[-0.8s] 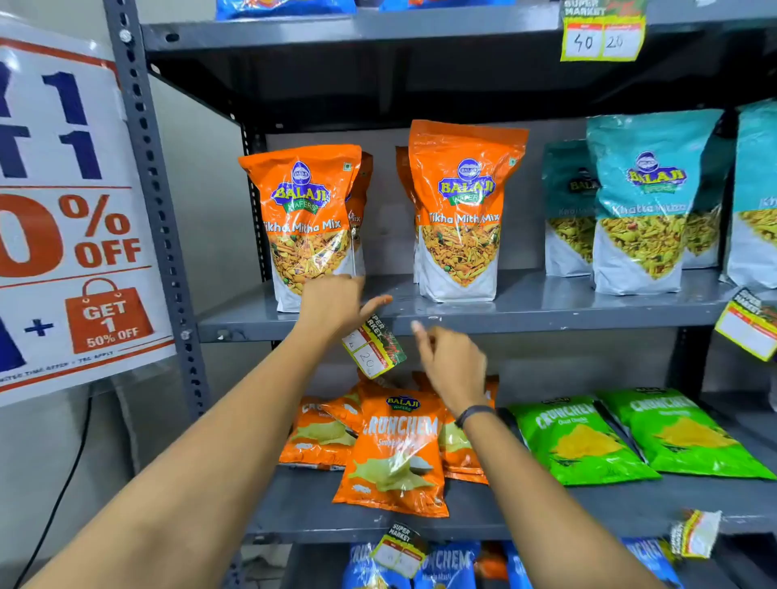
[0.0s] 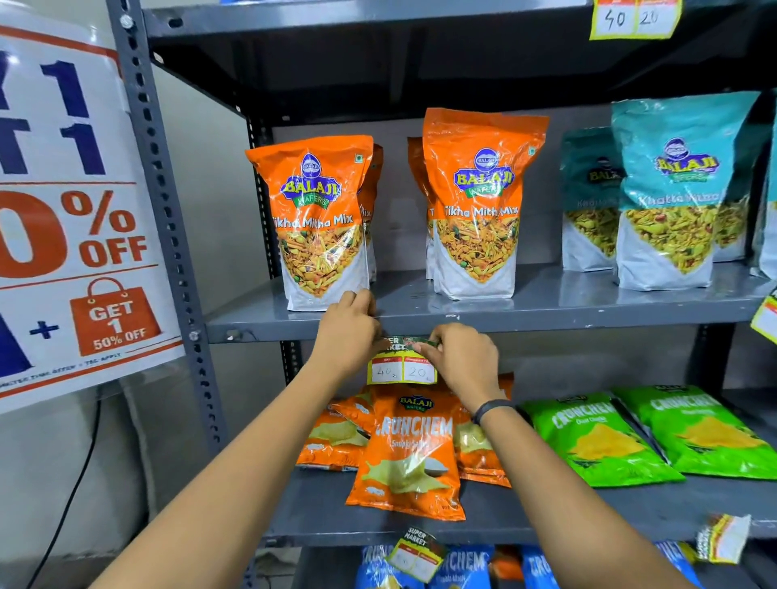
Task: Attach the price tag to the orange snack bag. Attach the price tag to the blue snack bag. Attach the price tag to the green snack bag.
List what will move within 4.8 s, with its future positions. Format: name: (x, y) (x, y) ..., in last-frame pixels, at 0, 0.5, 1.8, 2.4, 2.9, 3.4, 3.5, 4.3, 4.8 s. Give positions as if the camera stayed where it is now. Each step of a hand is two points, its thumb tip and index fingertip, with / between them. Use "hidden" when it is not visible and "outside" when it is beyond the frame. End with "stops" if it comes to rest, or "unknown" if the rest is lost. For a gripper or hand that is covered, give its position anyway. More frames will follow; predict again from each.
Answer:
yellow supermarket price tag: (403, 362) (407, 341) hidden hidden hidden hidden hidden hidden hidden
yellow supermarket price tag: (767, 316) hidden outside outside outside outside (772, 326) stops
yellow supermarket price tag: (722, 538) (722, 538) (722, 538) (722, 538) (722, 538) (722, 538) (722, 538) (701, 541) (728, 563)
left hand: (387, 339)/(371, 331) (395, 313)/(372, 314) outside/(762, 285) outside/(771, 334) outside/(760, 304) outside/(758, 304) outside/(758, 312) (703, 553)/(715, 580) (698, 539)/(681, 545)
right hand: (411, 338)/(433, 342) (421, 312)/(440, 329) outside outside outside outside outside (697, 508)/(692, 506) (731, 539)/(742, 538)

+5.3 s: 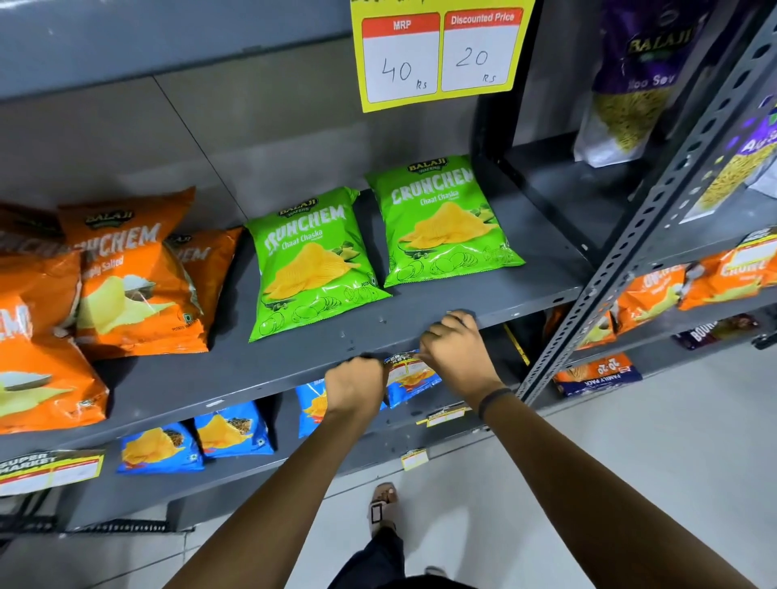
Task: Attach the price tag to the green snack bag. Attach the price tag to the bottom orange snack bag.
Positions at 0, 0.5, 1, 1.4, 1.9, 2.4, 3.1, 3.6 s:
yellow supermarket price tag: (409, 370) (407, 357) (388, 365) stops
yellow supermarket price tag: (49, 471) (49, 471) (49, 471) (52, 465) (102, 464) (84, 476) (80, 455) (76, 458)
left hand: (372, 373)/(368, 374) (390, 343)/(368, 359) (338, 357)/(323, 371) (33, 468)/(17, 470) (7, 445)/outside (16, 498)/outside (9, 480)/outside (22, 461)/outside
right hand: (431, 366)/(434, 363) (415, 344)/(426, 345) (405, 353)/(408, 342) (187, 438)/(182, 430) (96, 449)/(101, 463) (61, 472)/(90, 469) (85, 478)/(82, 479) (44, 453)/(74, 450)

